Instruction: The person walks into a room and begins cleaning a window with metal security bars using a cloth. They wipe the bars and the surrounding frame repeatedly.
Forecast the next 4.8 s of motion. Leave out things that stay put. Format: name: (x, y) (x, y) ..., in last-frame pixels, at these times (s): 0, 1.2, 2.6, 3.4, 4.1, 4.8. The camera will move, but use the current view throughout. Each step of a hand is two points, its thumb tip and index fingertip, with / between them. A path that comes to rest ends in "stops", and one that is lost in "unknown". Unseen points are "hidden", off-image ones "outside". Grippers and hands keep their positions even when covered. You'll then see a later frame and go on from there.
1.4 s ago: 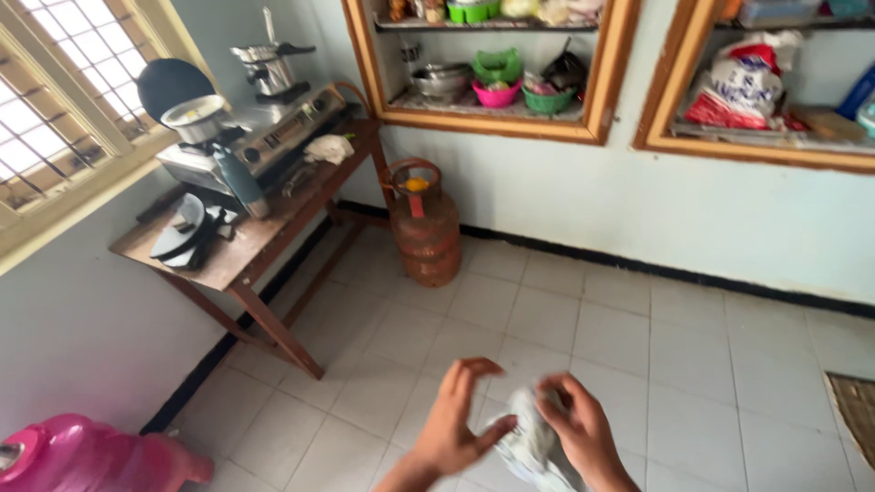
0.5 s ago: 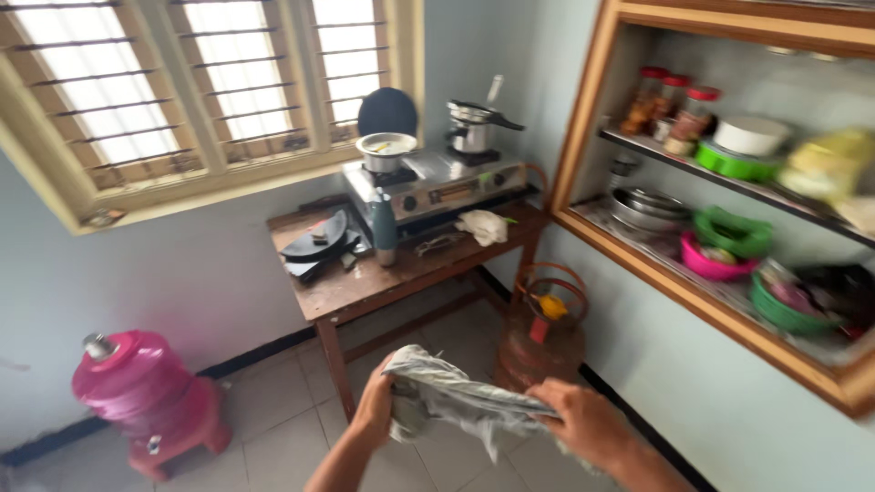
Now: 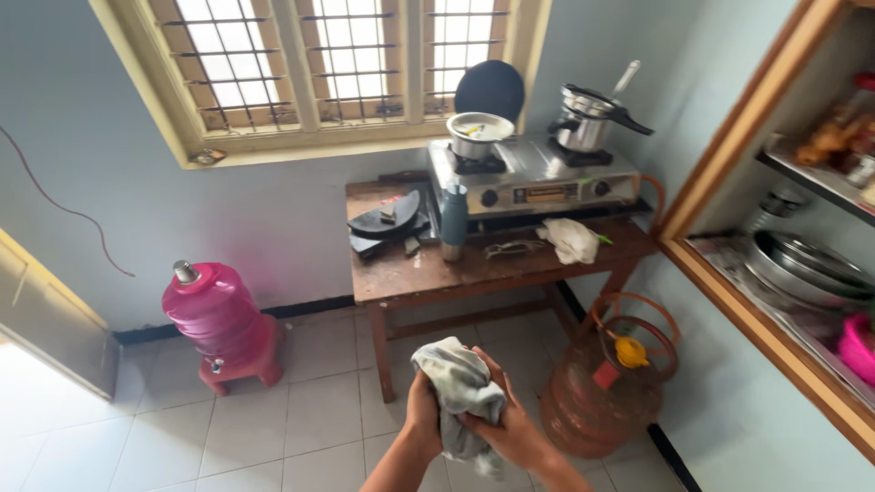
grey-green cloth: (461, 396) (322, 350) outside outside outside hidden
left hand: (426, 359)/(459, 354) (284, 368)/(307, 347) outside outside outside unknown
right hand: (469, 409)/(479, 350) (335, 348)/(314, 334) outside outside outside unknown

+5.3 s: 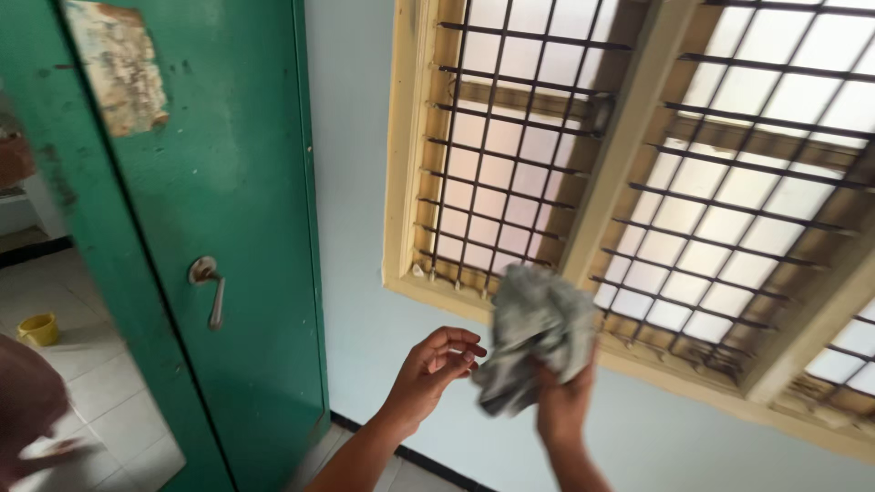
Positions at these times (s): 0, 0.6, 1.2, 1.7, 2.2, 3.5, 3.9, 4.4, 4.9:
grey-green cloth: (536, 332) outside hidden hidden hidden hidden hidden hidden hidden
left hand: (471, 363)/(476, 345) (338, 219)/(335, 192) unknown
right hand: (535, 362)/(569, 325) (676, 109)/outside unknown

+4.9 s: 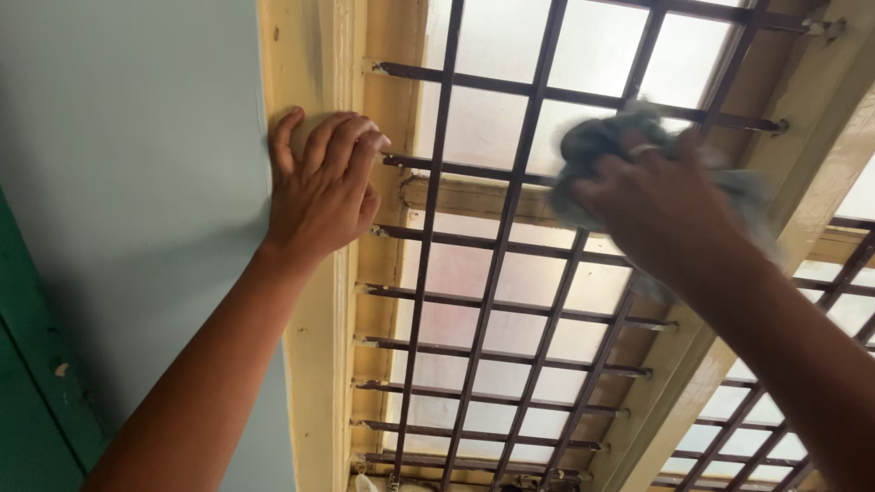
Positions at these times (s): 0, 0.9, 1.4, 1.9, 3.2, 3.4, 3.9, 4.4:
grey-green cloth: (649, 184) (527, 231) (461, 215) (481, 235) (514, 242) (502, 308) (516, 173) (489, 350)
left hand: (365, 179)/(374, 143) (350, 189)/(359, 152) (348, 196)/(358, 160) (343, 197)/(352, 165) (346, 196)/(356, 167) (346, 189)/(356, 159) (345, 189)/(350, 157) (349, 177)/(359, 157)
right hand: (616, 203)/(587, 187) (520, 252)/(474, 228) (440, 243)/(427, 211) (458, 254)/(428, 221) (483, 279)/(459, 257) (479, 344)/(453, 333) (484, 216)/(463, 161) (487, 387)/(452, 362)

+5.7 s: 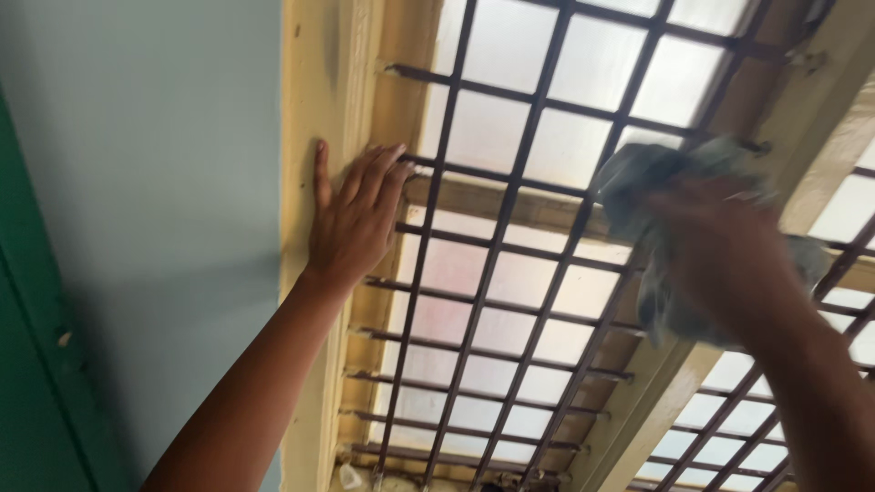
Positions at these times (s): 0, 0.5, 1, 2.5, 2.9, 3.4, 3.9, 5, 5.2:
grey-green cloth: (690, 232) (595, 203) (592, 298) (587, 322) (522, 341) (629, 353) (520, 363) (492, 339) (492, 207)
left hand: (388, 187)/(402, 167) (371, 171)/(380, 143) (372, 169)/(384, 141) (413, 181)/(422, 165) (415, 173)/(422, 158) (408, 182)/(417, 169) (411, 187)/(419, 175) (352, 285)/(370, 270) (367, 260)/(382, 243)
right hand: (663, 248)/(622, 208) (540, 230)/(535, 197) (580, 327)/(556, 301) (577, 351)/(537, 323) (509, 361)/(486, 334) (598, 368)/(574, 339) (499, 374)/(479, 358) (470, 340)/(447, 311) (473, 248)/(450, 198)

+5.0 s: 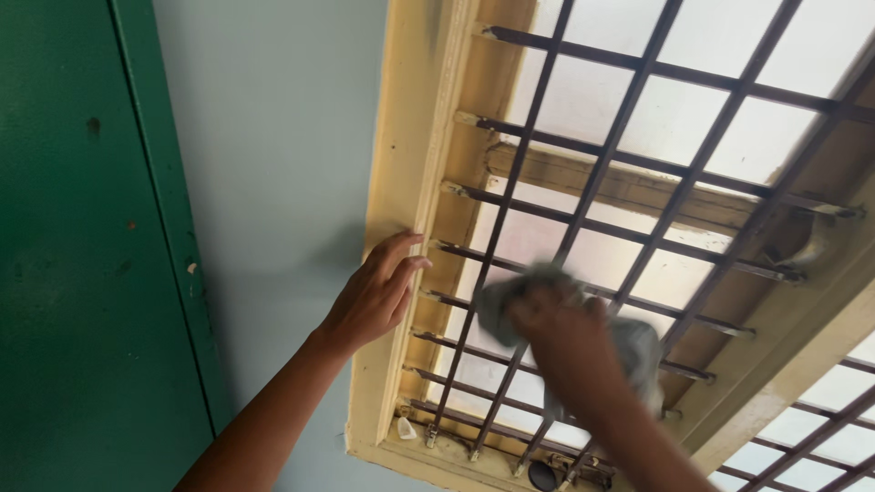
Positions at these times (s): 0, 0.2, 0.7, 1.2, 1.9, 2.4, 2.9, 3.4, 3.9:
grey-green cloth: (567, 335) (554, 182) (529, 287) (617, 134) (617, 253) (539, 80) (619, 124) (579, 50) (661, 131)
left hand: (409, 278)/(425, 263) (419, 252)/(433, 234) (430, 209)/(435, 188) (440, 176)/(438, 162) (447, 183)/(447, 164) (424, 166)/(426, 136) (446, 150)/(444, 113) (451, 149)/(447, 98) (458, 161)/(456, 131)
right hand: (541, 336)/(514, 303) (536, 232)/(503, 177) (509, 313)/(468, 282) (550, 181)/(550, 117) (599, 281)/(580, 232) (439, 100)/(430, 66) (541, 145)/(490, 106) (517, 75)/(489, 15) (626, 167)/(592, 119)

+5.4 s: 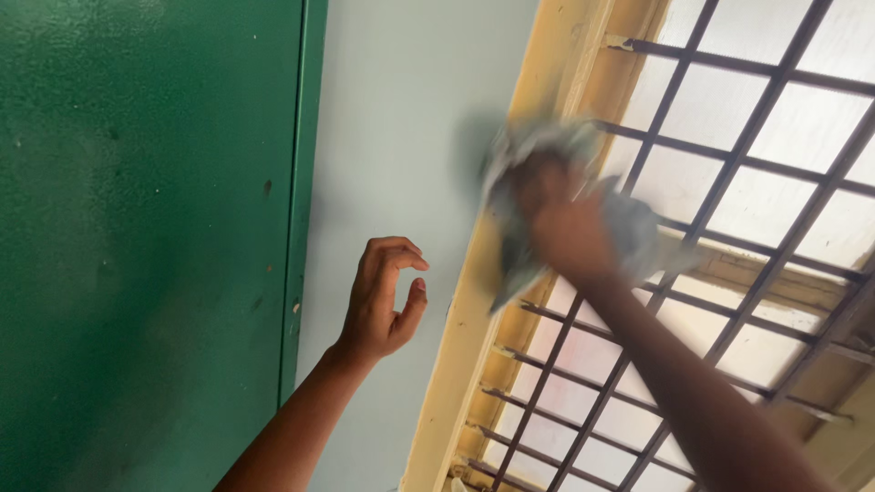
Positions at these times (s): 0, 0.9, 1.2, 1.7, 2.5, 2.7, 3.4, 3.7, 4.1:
grey-green cloth: (567, 205) (549, 340) (674, 254) (577, 295) (629, 307) (630, 308) (691, 258) (649, 343) (767, 291)
left hand: (418, 278)/(422, 265) (443, 304)/(448, 299) (486, 283)/(493, 278) (562, 255)/(553, 222) (554, 238)/(544, 245) (542, 237)/(541, 238) (529, 227)/(539, 222) (538, 233)/(543, 226) (546, 241)/(545, 247)
right hand: (537, 238)/(512, 188) (547, 358)/(518, 348) (648, 292)/(636, 242) (540, 288)/(533, 269) (597, 294)/(587, 272) (613, 320)/(593, 298) (619, 264)/(629, 225) (620, 365)/(598, 334) (713, 294)/(734, 259)

